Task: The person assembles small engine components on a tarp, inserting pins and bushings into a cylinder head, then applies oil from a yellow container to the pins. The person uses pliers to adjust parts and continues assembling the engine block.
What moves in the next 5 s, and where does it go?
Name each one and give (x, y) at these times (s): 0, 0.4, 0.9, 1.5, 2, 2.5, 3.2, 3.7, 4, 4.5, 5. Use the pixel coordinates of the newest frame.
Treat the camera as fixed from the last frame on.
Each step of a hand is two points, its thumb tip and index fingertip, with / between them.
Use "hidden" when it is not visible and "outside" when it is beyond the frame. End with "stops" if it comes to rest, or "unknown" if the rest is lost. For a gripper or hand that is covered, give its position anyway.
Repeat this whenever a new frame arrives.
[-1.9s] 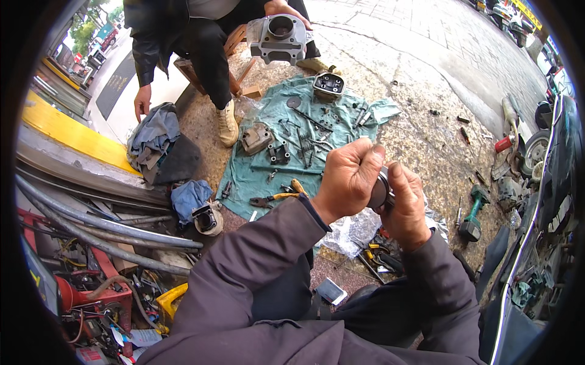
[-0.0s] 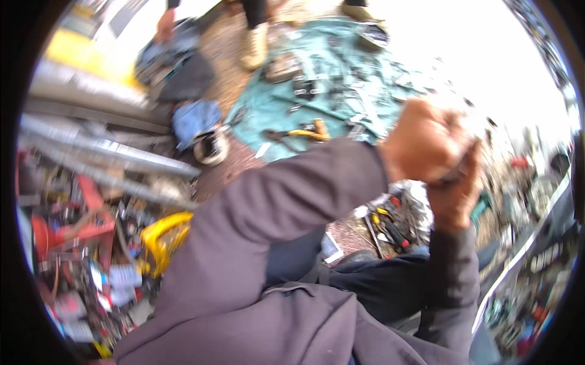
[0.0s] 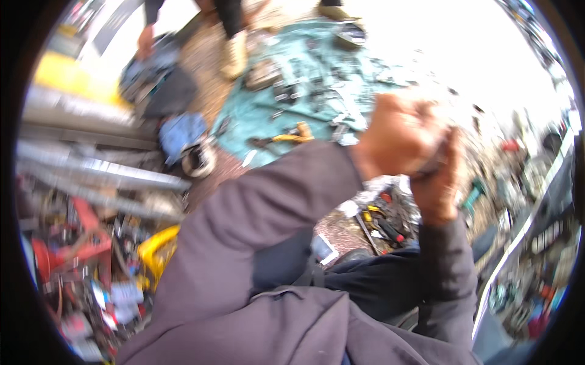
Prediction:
small metal piston: (433, 162) (420, 149) (414, 145) (402, 139) (399, 139) (411, 144) (405, 130) (413, 124) (412, 118) (410, 125) (416, 131)
left hand: (437, 110)/(438, 118) (423, 96)/(420, 121) (417, 98)/(413, 121) (405, 104)/(397, 112) (406, 98)/(397, 116) (419, 100)/(406, 123) (407, 87)/(401, 109) (412, 114)/(406, 107) (410, 102)/(405, 97) (410, 111)/(410, 106) (412, 116)/(416, 113)
right hand: (459, 132)/(433, 129) (442, 120)/(411, 130) (441, 117)/(407, 121) (424, 119)/(403, 130) (411, 119)/(394, 123) (431, 121)/(402, 123) (411, 139)/(404, 127) (432, 129)/(418, 121) (445, 129)/(424, 113) (443, 151)/(419, 127) (441, 165)/(420, 135)

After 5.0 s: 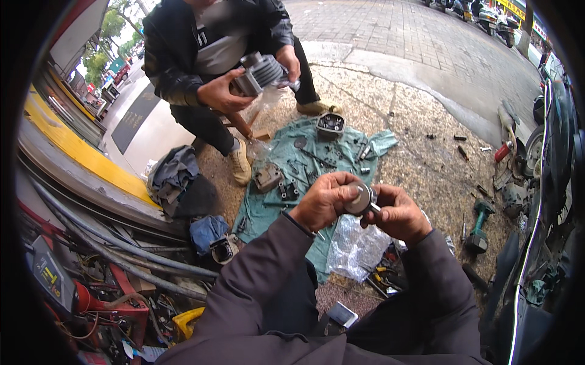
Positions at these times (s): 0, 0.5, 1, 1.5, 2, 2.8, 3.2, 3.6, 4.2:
small metal piston: (360, 198) (362, 195) (361, 192) (358, 191) (380, 181) (358, 181) (385, 182) (376, 161) (327, 146)
left hand: (353, 189)/(363, 184) (359, 187)/(357, 183) (352, 183)/(355, 181) (351, 183)/(352, 180) (368, 178)/(366, 178) (357, 175)/(361, 169) (370, 177)/(371, 168) (342, 176)/(337, 170) (319, 139)/(330, 139)
right hand: (382, 214)/(365, 199) (369, 195)/(362, 193) (372, 186)/(363, 190) (373, 184)/(365, 185) (392, 178)/(386, 178) (379, 183)/(373, 180) (390, 187)/(386, 183) (381, 162)/(379, 164) (354, 160)/(360, 150)

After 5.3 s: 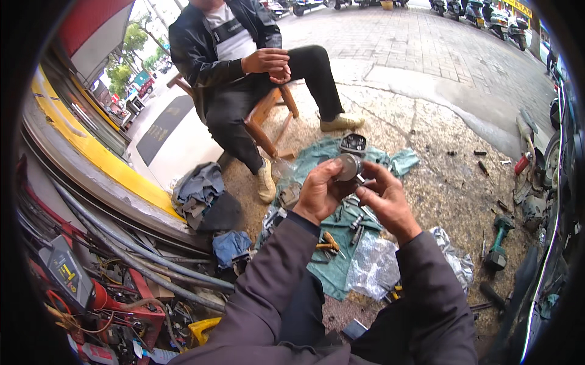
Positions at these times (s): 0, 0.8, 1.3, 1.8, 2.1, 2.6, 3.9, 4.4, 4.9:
small metal piston: (347, 169) (371, 186) (378, 183) (375, 182) (375, 182) (350, 196) (302, 227) (311, 223) (320, 205)
silver finned cylinder block: (273, 219) (273, 219) (273, 219) (273, 219) (273, 219) (273, 219) (284, 224) (290, 212) (291, 196)
left hand: (335, 160)/(349, 158) (358, 175)/(372, 177) (369, 175)/(377, 173) (359, 173)/(377, 175) (356, 171)/(372, 173) (333, 194)/(339, 200) (286, 233)/(275, 216) (295, 223)/(281, 203) (296, 208)/(280, 185)
right hand: (357, 190)/(362, 163) (378, 195)/(375, 167) (394, 185)/(385, 175) (384, 197)/(381, 170) (377, 202)/(379, 172) (351, 202)/(353, 190) (302, 227)/(306, 229) (312, 223)/(319, 225) (318, 210)/(327, 211)

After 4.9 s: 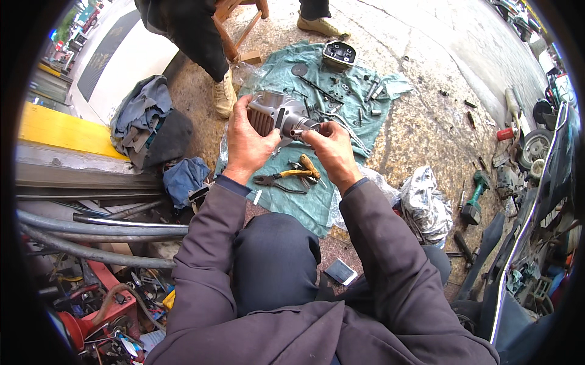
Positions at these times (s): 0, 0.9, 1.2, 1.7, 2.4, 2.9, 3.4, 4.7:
small metal piston: (306, 128) (333, 121) (349, 127) (398, 156) (374, 163) stops
silver finned cylinder block: (273, 117) (286, 118) (267, 145) (241, 167) (221, 156) (234, 151) (244, 163) (232, 158)
left hand: (274, 131)/(251, 98) (277, 126)/(255, 95) (248, 145)/(236, 125) (231, 169)/(220, 161) (213, 162)/(212, 156) (224, 154)/(221, 148) (234, 166)/(228, 158) (225, 166)/(217, 162)
right hand: (305, 135)/(314, 136) (338, 122)/(337, 125) (338, 136)/(340, 138) (402, 156)/(399, 153) (385, 165)/(375, 153) stops

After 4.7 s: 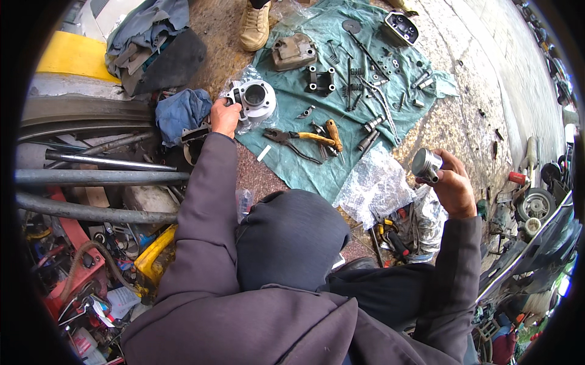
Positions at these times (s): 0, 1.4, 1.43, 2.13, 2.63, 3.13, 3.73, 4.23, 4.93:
small metal piston: (426, 165) (396, 147) (389, 142) (258, 90) (256, 89) (255, 89) (251, 92) (251, 91) (257, 95)
left hand: (238, 106)/(228, 98) (384, 163)/(399, 132) (379, 161)/(393, 129) (251, 95)/(249, 81) (259, 95)/(256, 79) (259, 98)/(252, 79) (258, 101)/(247, 82) (244, 94)/(228, 78) (311, 155)/(317, 156)
right hand: (441, 173)/(427, 153) (423, 158)/(410, 147) (425, 157)/(411, 145) (428, 164)/(420, 154) (433, 166)/(423, 158) (430, 166)/(421, 159) (428, 167)/(421, 159) (434, 168)/(425, 159) (449, 171)/(437, 161)

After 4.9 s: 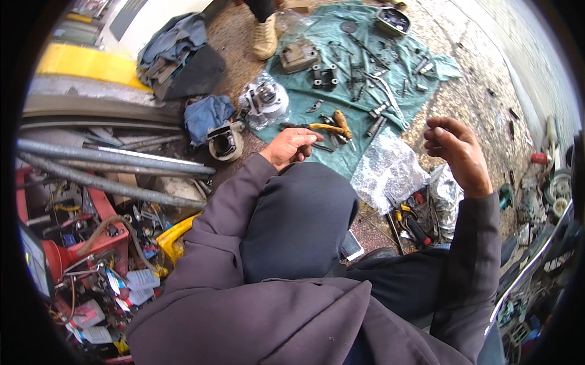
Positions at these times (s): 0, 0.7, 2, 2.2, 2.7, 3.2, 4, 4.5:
left hand: (314, 138)/(321, 140) (500, 116)/(502, 106) (464, 226)/(451, 228) (461, 230)/(457, 228) (464, 230)/(460, 224) (462, 233)/(461, 226) (459, 226)/(454, 224) (455, 228)/(450, 225)
right hand: (438, 130)/(428, 125) (459, 175)/(463, 167) (458, 233)/(455, 233) (465, 232)/(460, 232) (467, 230)/(461, 229) (468, 232)/(462, 229) (459, 233)/(456, 232) (455, 232)/(452, 232)

